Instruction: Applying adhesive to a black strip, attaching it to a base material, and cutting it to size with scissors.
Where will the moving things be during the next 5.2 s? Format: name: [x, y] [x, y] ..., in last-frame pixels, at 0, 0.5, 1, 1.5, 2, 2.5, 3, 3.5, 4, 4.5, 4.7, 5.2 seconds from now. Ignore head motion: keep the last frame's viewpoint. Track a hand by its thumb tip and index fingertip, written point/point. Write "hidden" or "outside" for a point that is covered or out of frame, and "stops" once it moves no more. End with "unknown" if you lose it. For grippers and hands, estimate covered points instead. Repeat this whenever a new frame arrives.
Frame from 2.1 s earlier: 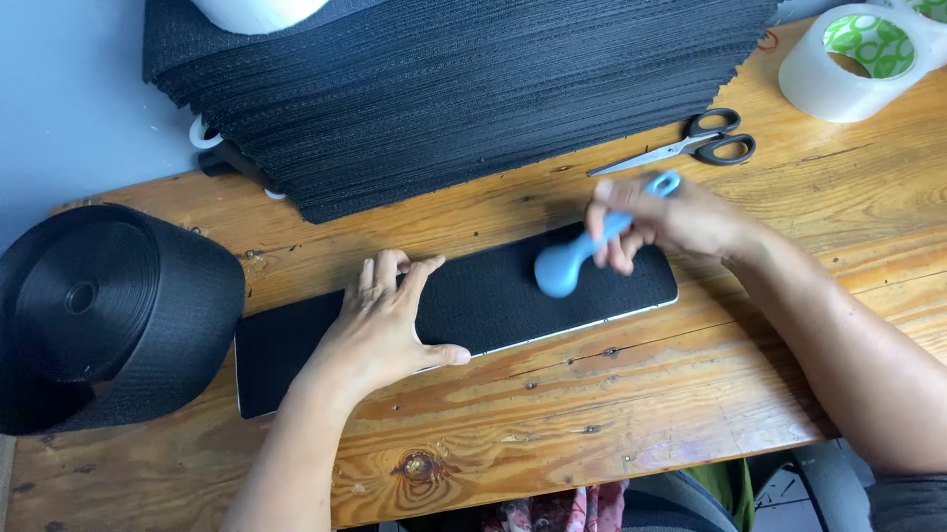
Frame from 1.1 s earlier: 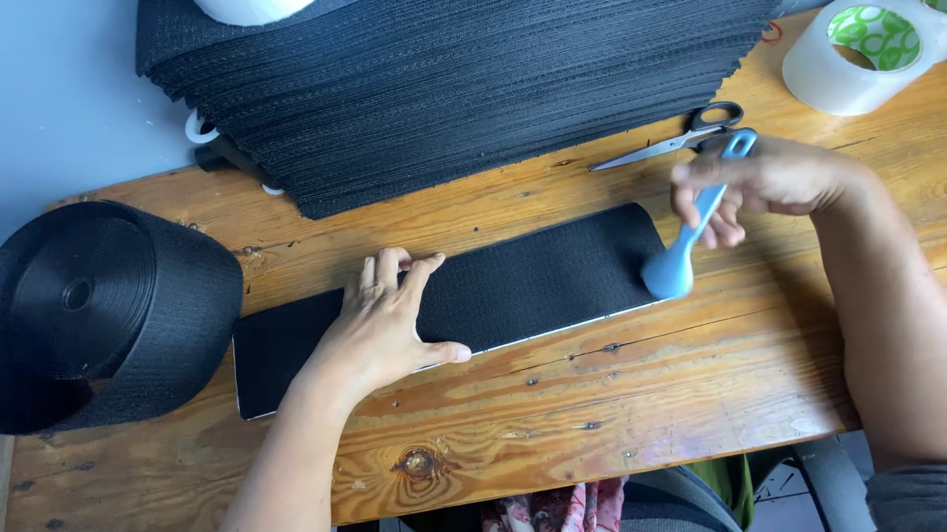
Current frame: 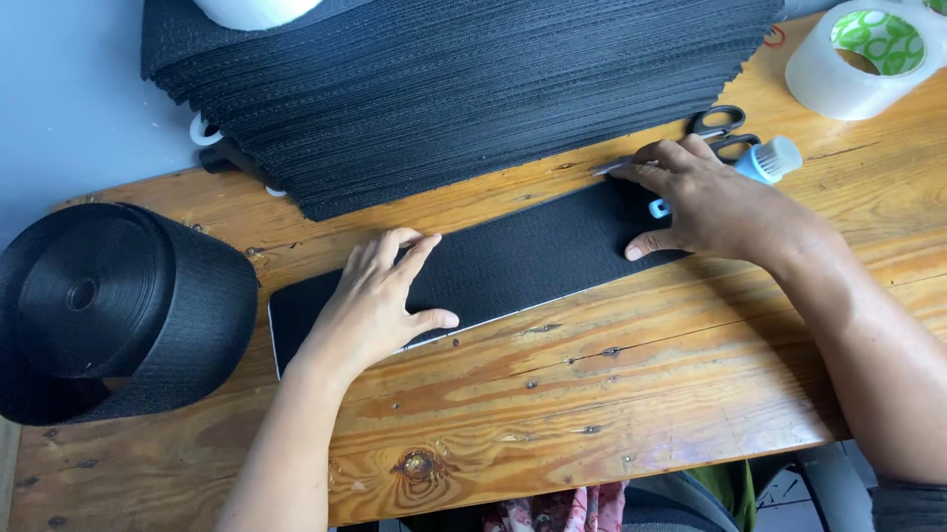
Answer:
light blue brush: [737, 173] [780, 149] [771, 163] [746, 205] [687, 196] [635, 188] [629, 161] [646, 195] [667, 221] [675, 185] [692, 170] [706, 205]
black fabric strip: [485, 272] [492, 275] [478, 272] [478, 274] [472, 277] [463, 285] [458, 285] [453, 304] [452, 305] stops
white printed backing card: [485, 276] [485, 274] [485, 274] [485, 274] [485, 274] [475, 285] [471, 283] [470, 300] [466, 304] stops
left hand: [454, 322]/[438, 238] [432, 292]/[421, 247] [447, 349]/[421, 318] [486, 327]/[476, 246] [477, 329]/[480, 254] [495, 333]/[475, 254] [506, 319]/[505, 250] [553, 322]/[510, 225] [546, 325]/[533, 236] [545, 324]/[549, 256] [546, 324]/[545, 254] [536, 324]/[538, 255]
right hand: [628, 256]/[609, 172] [660, 212]/[669, 183] [713, 212]/[671, 217] [703, 241]/[656, 218] unknown

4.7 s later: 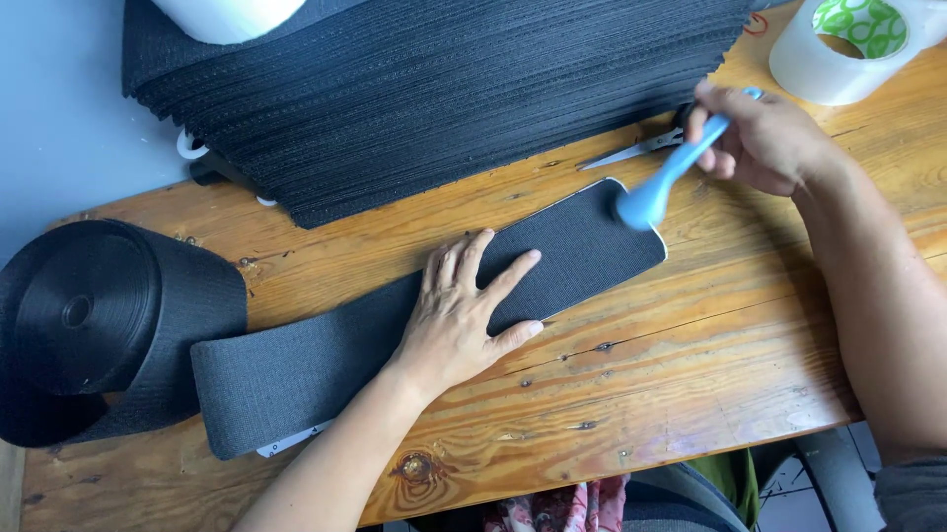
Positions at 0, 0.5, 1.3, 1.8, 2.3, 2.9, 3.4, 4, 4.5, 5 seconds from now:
light blue brush: [679, 163] [694, 197] [657, 203] [651, 232] [623, 158] [613, 249] [616, 254] [599, 181] [595, 210] [584, 256]
black fabric strip: [438, 313] [437, 309] [445, 308] [458, 300] [463, 300] [474, 294] [482, 291] [500, 285] [510, 283] [526, 273]
white printed backing card: [451, 310] [450, 306] [457, 306] [466, 300] [475, 300] [484, 294] [491, 291] [507, 285] [516, 283] [530, 275]
left hand: [538, 323]/[534, 253] [528, 323]/[528, 254] [530, 325]/[527, 257] [528, 329]/[528, 262] [529, 328]/[523, 258] [528, 330]/[515, 254] [520, 332]/[503, 254] [510, 344]/[509, 256] [503, 346]/[507, 257] [525, 335]/[509, 254]
right hand: [701, 83]/[693, 137] [685, 114]/[697, 168] [664, 122]/[662, 179] [646, 172]/[651, 218] [641, 137]/[622, 167] [615, 187]/[613, 237] [620, 202]/[619, 253] [625, 131]/[602, 179] [612, 150]/[597, 201] [587, 183]/[584, 240]

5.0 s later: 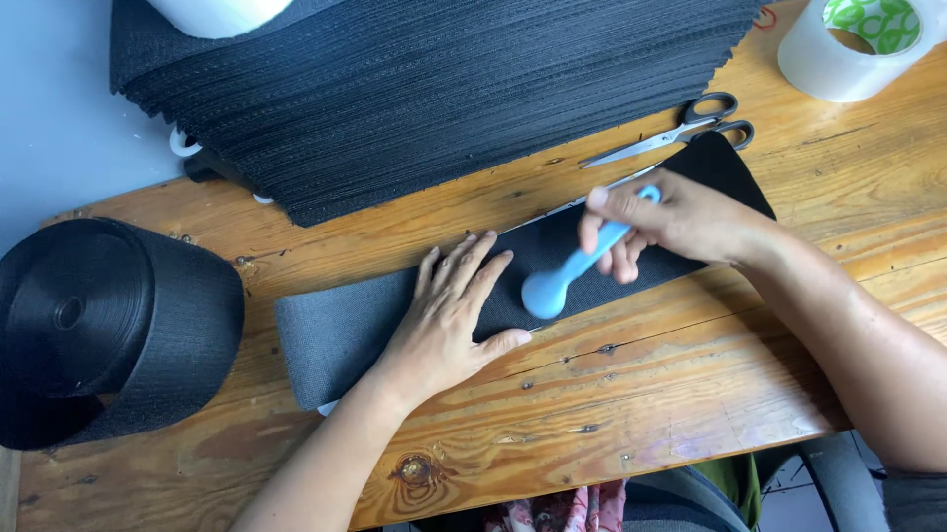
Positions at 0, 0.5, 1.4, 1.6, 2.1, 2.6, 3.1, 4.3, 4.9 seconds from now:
light blue brush: [586, 257] [585, 254] [589, 259] [587, 198] [586, 220] [582, 246] [585, 258] [580, 200] [577, 214]
black fabric strip: [527, 273] [546, 271] [566, 266] [571, 266] [582, 262] [598, 254] [613, 246] [635, 238] [647, 231]
white printed backing card: [531, 276] [546, 273] [564, 269] [569, 269] [578, 265] [588, 262] [597, 257] [611, 250] [621, 245]
left hand: [525, 336]/[510, 254] [520, 340]/[509, 258] [511, 343]/[509, 262] [518, 340]/[504, 259] [507, 345]/[499, 256] [511, 339]/[497, 252] [512, 338]/[497, 253] [497, 340]/[492, 248] [490, 342]/[487, 248]
right hand: [590, 182]/[586, 240] [591, 183]/[590, 238] [590, 189]/[589, 239] [612, 144]/[591, 189] [604, 157]/[586, 206] [593, 177]/[585, 225] [592, 189]/[589, 237] [602, 150]/[580, 192] [597, 159]/[578, 202]

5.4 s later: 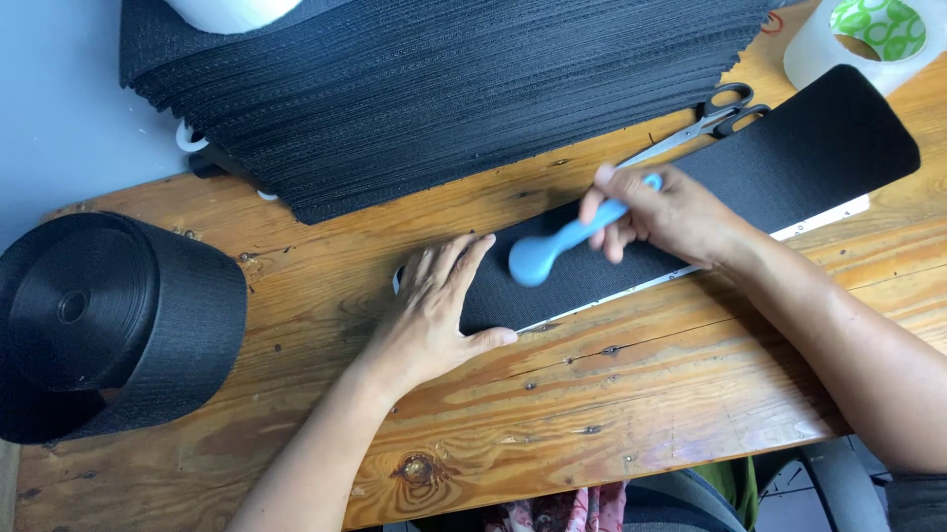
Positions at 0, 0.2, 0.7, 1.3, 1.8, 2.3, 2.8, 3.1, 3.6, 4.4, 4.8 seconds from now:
light blue brush: [579, 232] [570, 240] [573, 218] [564, 225] [563, 264] [535, 276] [511, 246] [494, 280] [507, 237] [550, 238] [569, 213]
black fabric strip: [663, 223] [671, 218] [676, 216] [654, 192] [689, 232] [698, 238] [693, 239] [698, 238] [703, 237] [627, 253] [593, 262]
white printed backing card: [633, 241] [643, 237] [643, 237] [649, 233] [667, 250] [674, 250] [667, 250] [667, 250] [667, 250] [614, 251] [592, 258]
left hand: [510, 335]/[490, 235] [526, 332]/[490, 221] [513, 334]/[492, 219] [480, 351]/[477, 220] [492, 351]/[481, 216] [504, 348]/[480, 214] [470, 359]/[464, 213] [468, 362]/[464, 210] [468, 361]/[456, 211] [434, 353]/[433, 258] [478, 339]/[470, 240]
right hand: [595, 170]/[578, 217] [588, 183]/[575, 226] [593, 167]/[576, 209] [586, 175]/[568, 217] [577, 198]/[567, 244] [545, 217]/[536, 261] [533, 200]/[514, 236] [512, 226]/[500, 266] [527, 199]/[507, 237] [555, 180]/[550, 226] [582, 148]/[573, 195]

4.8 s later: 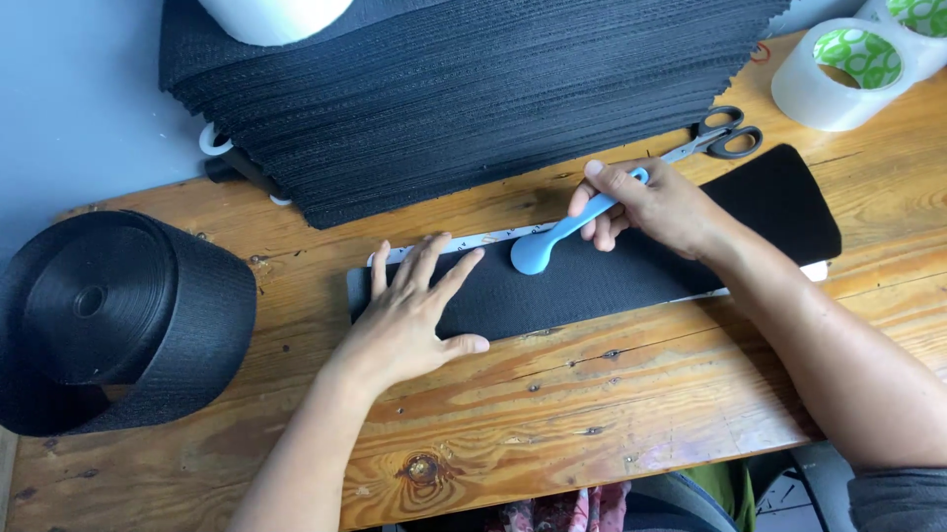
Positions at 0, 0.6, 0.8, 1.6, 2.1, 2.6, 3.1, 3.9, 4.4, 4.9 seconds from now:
light blue brush: [573, 223] [633, 189] [607, 194] [578, 225] [596, 215] [582, 252] [568, 259] [591, 215] [639, 150] [665, 160]
black fabric strip: [595, 270] [564, 269] [563, 268] [560, 258] [553, 269] [537, 276] [551, 278] [524, 283] [508, 299] [512, 296]
white printed backing card: [595, 266] [571, 266] [569, 266] [566, 270] [560, 272] [544, 274] [558, 275] [532, 280] [517, 295] [519, 293]
left hand: [483, 343]/[477, 248] [475, 342]/[457, 242] [475, 345]/[460, 244] [478, 330]/[466, 249] [481, 347]/[477, 255] [469, 352]/[475, 271] [486, 352]/[494, 273] [491, 353]/[488, 275] [461, 368]/[478, 292] [469, 361]/[483, 285]
right hand: [586, 162]/[576, 207] [645, 119]/[633, 165] [626, 130]/[611, 173] [591, 163]/[577, 206] [610, 149]/[601, 191] [586, 178]/[585, 222] [573, 193]/[571, 238] [604, 147]/[597, 191] [665, 98]/[646, 139] [686, 129]/[693, 140]

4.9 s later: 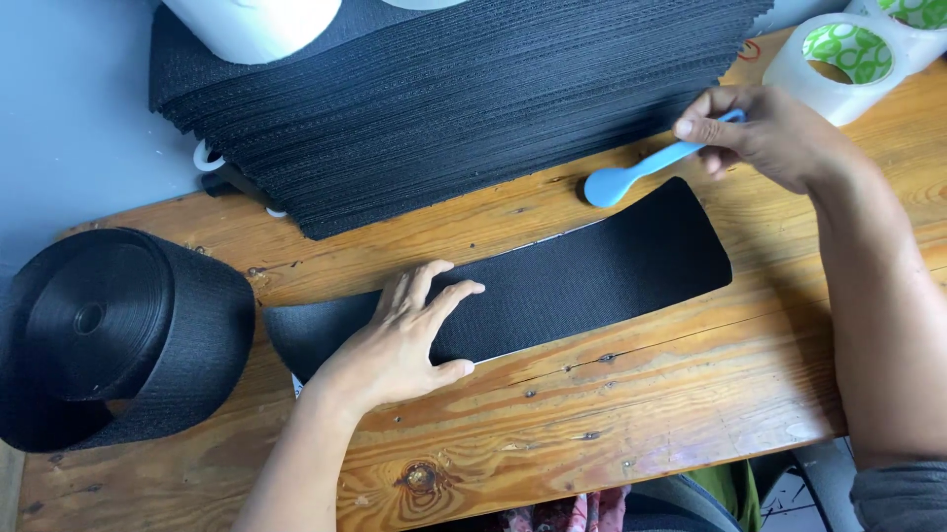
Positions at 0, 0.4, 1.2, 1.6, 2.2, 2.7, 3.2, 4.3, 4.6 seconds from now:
light blue brush: [656, 161] [685, 164] hidden hidden hidden [728, 170] stops
black fabric strip: [506, 301] [506, 296] [542, 261] [559, 238] [531, 235] [497, 356] [502, 363] [499, 361] [509, 364]
left hand: [465, 367]/[477, 291] [469, 361]/[479, 284] [471, 354]/[473, 263] [403, 354]/[412, 276] [347, 320]/[331, 253] [387, 375]/[405, 318] [457, 373]/[462, 328] [454, 366]/[424, 377] [461, 378]/[432, 386]
right hand: [676, 130]/[684, 141] [718, 140]/[735, 147] [699, 157]/[679, 168] [717, 143]/[706, 140] [721, 122]/[729, 52] [636, 202]/[630, 120] [599, 210]/[598, 146] [602, 211]/[607, 151] [598, 218]/[605, 158]

